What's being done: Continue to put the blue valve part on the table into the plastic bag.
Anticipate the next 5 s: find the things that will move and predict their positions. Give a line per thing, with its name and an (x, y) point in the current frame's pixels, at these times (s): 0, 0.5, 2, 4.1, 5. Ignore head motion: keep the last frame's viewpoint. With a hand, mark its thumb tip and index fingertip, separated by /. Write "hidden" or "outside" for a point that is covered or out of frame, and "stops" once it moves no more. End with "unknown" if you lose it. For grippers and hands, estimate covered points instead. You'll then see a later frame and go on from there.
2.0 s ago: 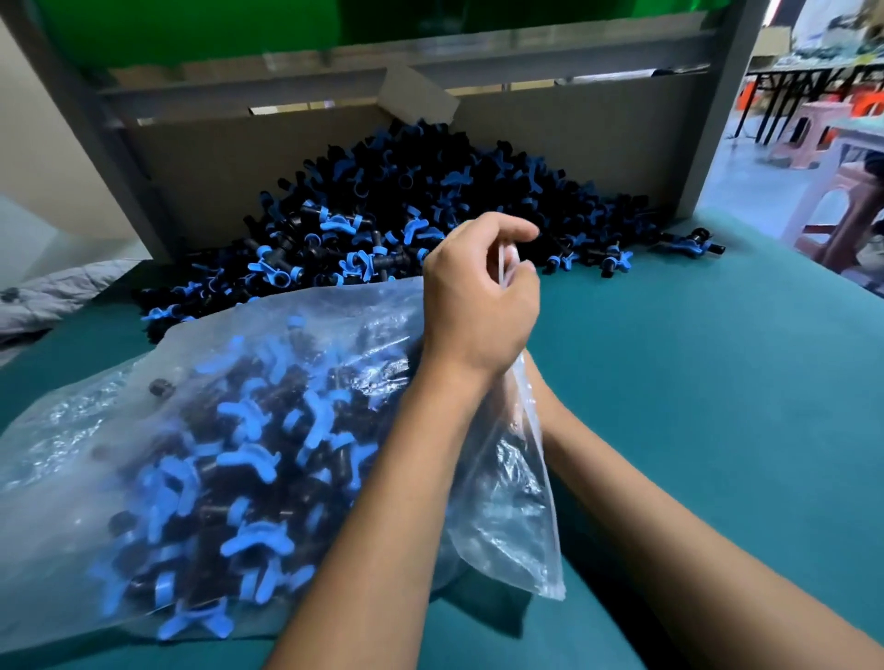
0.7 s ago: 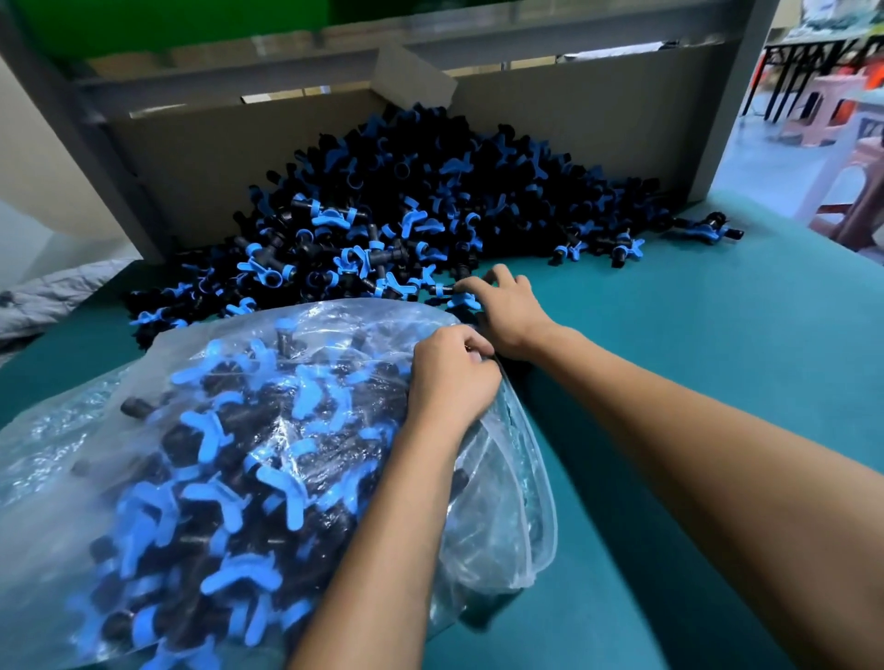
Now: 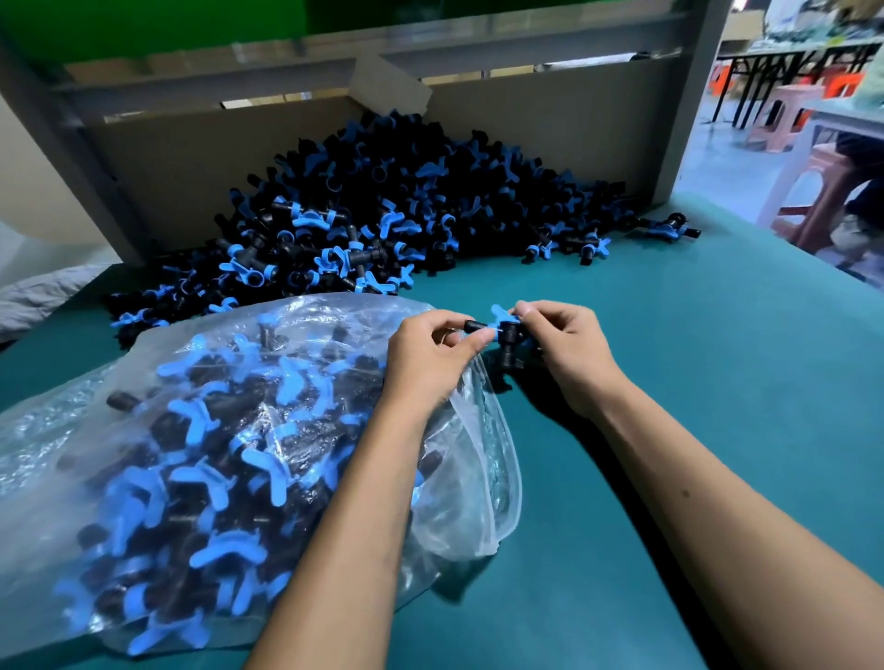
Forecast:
black valve with blue handle: (504, 333) (495, 325) (492, 294) hidden hidden
black valve with blue handle: hidden hidden hidden (409, 284) (490, 323)
left hand: (488, 329)/(476, 323) (481, 327)/(477, 323) (476, 302)/(465, 325) (424, 325)/(426, 306) (479, 313)/(474, 340)
right hand: (518, 305)/(506, 326) (505, 331)/(507, 316) (507, 308)/(508, 316) (417, 314)/(405, 290) (514, 335)/(504, 307)

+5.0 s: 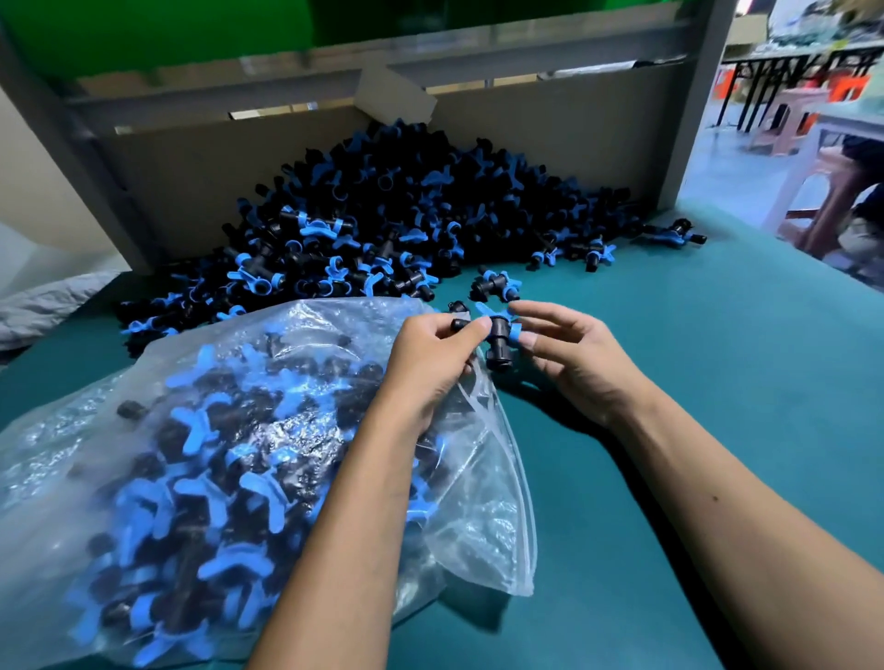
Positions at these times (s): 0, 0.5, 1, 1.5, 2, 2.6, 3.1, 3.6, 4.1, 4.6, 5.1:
black valve with blue handle: (460, 311) (460, 311) (460, 311) (460, 311) hidden hidden hidden (494, 305) (499, 332) (503, 321) (502, 328)
left hand: (485, 321)/(480, 348) (480, 323)/(468, 326) (487, 320)/(476, 345) (476, 295)/(482, 340) (441, 310)/(444, 290) (471, 286)/(490, 265) (454, 340)/(468, 333) (455, 338)/(465, 331) (482, 318)/(481, 327) (482, 317)/(468, 318) (490, 321)/(478, 324)
right hand: (520, 343)/(509, 315) (545, 314)/(547, 303) (547, 308)/(556, 299) (509, 322)/(521, 319) (509, 337)/(508, 334) (430, 389)/(424, 379) (469, 341)/(446, 298) (497, 300)/(496, 309) (525, 313)/(514, 326) (527, 319)/(522, 308) (518, 327)/(518, 318)

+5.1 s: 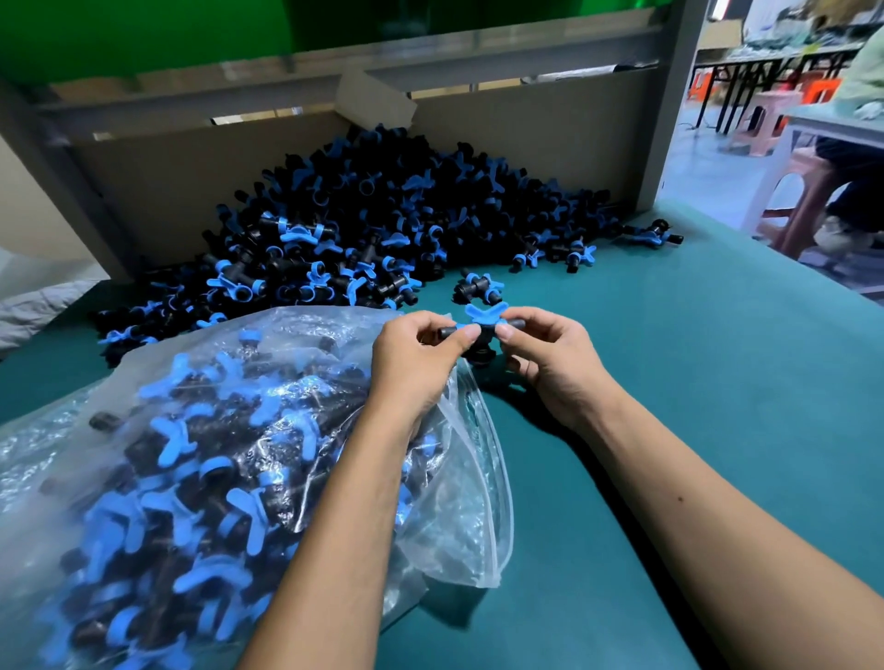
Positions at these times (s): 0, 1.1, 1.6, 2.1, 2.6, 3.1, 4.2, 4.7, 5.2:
black valve with blue handle: (482, 330) (524, 291) hidden hidden hidden hidden hidden hidden hidden
black valve with blue handle: (478, 287) (478, 287) (478, 287) (478, 287) (473, 287) (491, 324) (489, 328) (490, 326) (480, 309)
left hand: (470, 324)/(458, 327) (436, 326)/(440, 312) (446, 275)/(471, 256) (431, 277)/(449, 256) (428, 350)/(448, 340) (429, 312)/(434, 357) (464, 325)/(452, 333) (468, 319)/(456, 336) (481, 315)/(470, 347)
right hand: (498, 329)/(498, 319) (534, 303)/(504, 314) unknown

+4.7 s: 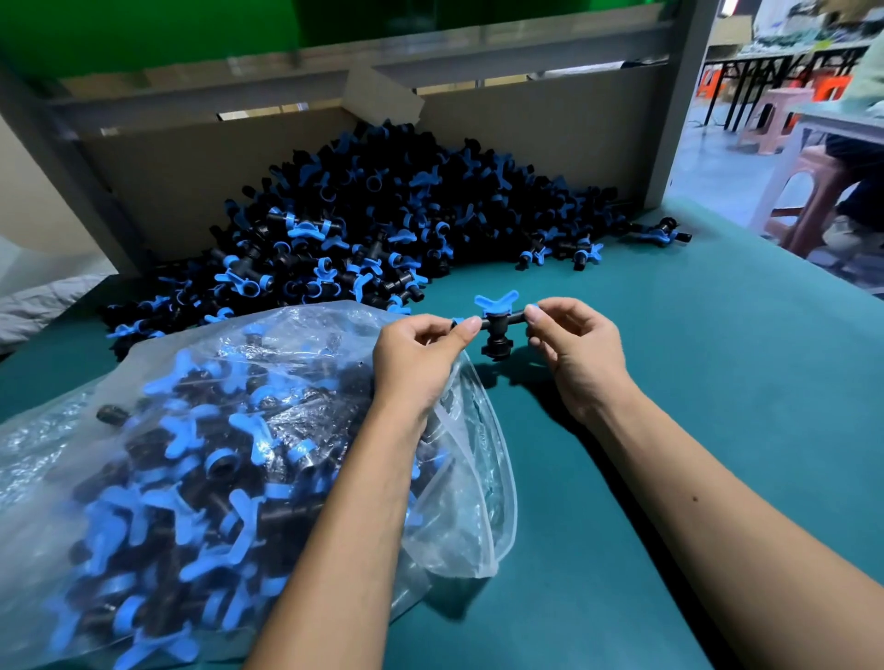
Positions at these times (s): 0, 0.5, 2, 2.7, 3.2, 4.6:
black valve with blue handle: (497, 323) (487, 305) hidden hidden hidden hidden
black valve with blue handle: hidden hidden hidden (400, 307) (487, 314) (474, 331)
left hand: (475, 315)/(463, 332) (488, 312)/(477, 343) (424, 282)/(421, 282) (418, 367)/(427, 354) (445, 325)/(453, 316) (466, 327)/(457, 328)
right hand: (525, 312)/(536, 313) (481, 344)/(495, 332) (425, 339)/(433, 355) (400, 324)/(386, 299) (510, 308)/(500, 309) (492, 330)/(488, 324)

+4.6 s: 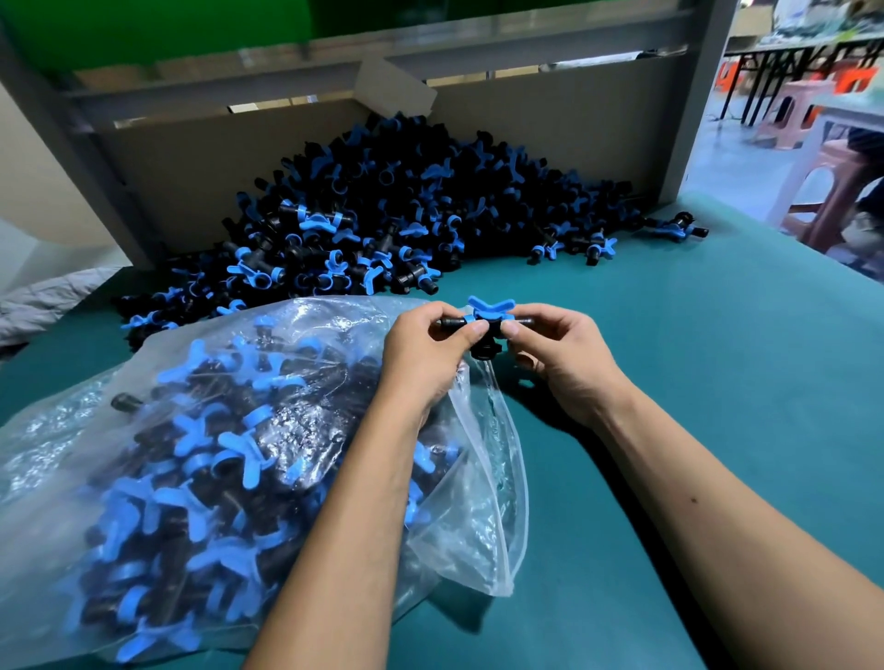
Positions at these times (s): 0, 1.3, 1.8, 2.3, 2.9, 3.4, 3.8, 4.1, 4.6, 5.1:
clear plastic zip bag of valves: (249, 472) (253, 468) (247, 466) (250, 469) (260, 457) (258, 461) (256, 470) stops
black valve with blue handle: (486, 325) (532, 286) hidden hidden hidden hidden hidden hidden hidden hidden
black valve with blue handle: (544, 250) (544, 250) (544, 250) (544, 250) (547, 246) (519, 286) (502, 414) (503, 414) (505, 301) (494, 315)
left hand: (478, 321)/(468, 322) (431, 318)/(442, 316) (464, 256)/(468, 271) (463, 280)/(464, 292) (446, 333)/(451, 340) (449, 326)/(450, 338) (455, 331)/(470, 329) (442, 332)/(461, 319) (453, 311)/(471, 322) (475, 308)/(474, 323)
right hand: (504, 324)/(500, 319) (544, 304)/(524, 309) (443, 376)/(436, 388) (458, 352)/(441, 359) (531, 282)/(515, 252) (539, 298)/(524, 289) (520, 314)/(513, 320) (491, 406)/(485, 394) (508, 299)/(505, 299) (507, 305)/(492, 305)

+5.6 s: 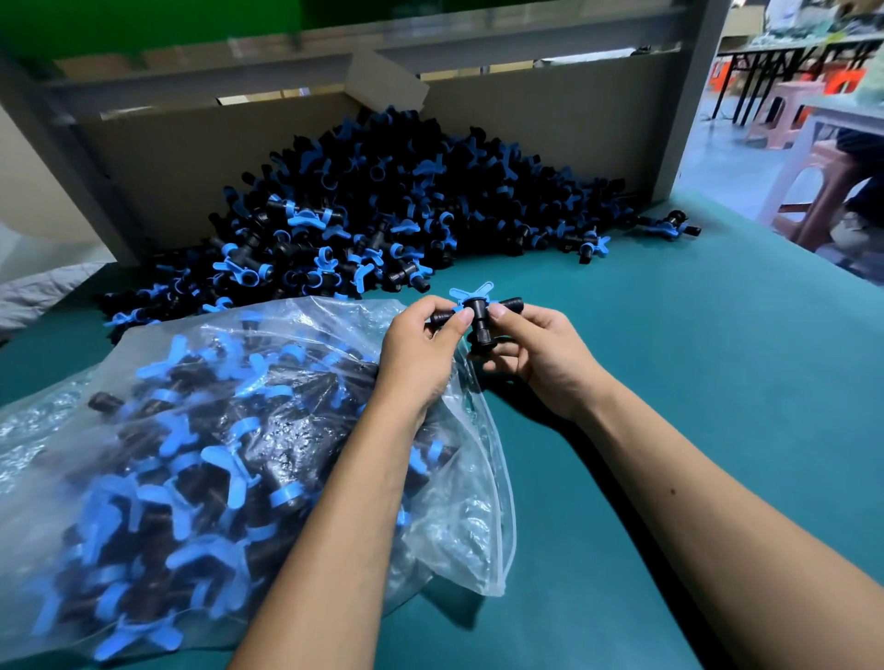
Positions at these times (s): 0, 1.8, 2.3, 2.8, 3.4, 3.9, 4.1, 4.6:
clear plastic zip bag of valves: (240, 472) (227, 474) (220, 476) (223, 483) (227, 481) stops
black valve with blue handle: (409, 275) (409, 275) (409, 275) (409, 275) (409, 275) (409, 275) (422, 283) (484, 315)
left hand: (465, 307)/(465, 316) (431, 247)/(439, 249) (479, 234)/(484, 241) (416, 342)/(433, 344) (419, 349)/(437, 354) (421, 347)/(440, 354) (422, 345)/(438, 351) (451, 305)/(440, 340)
right hand: (489, 306)/(472, 312) (445, 324)/(434, 334) unknown

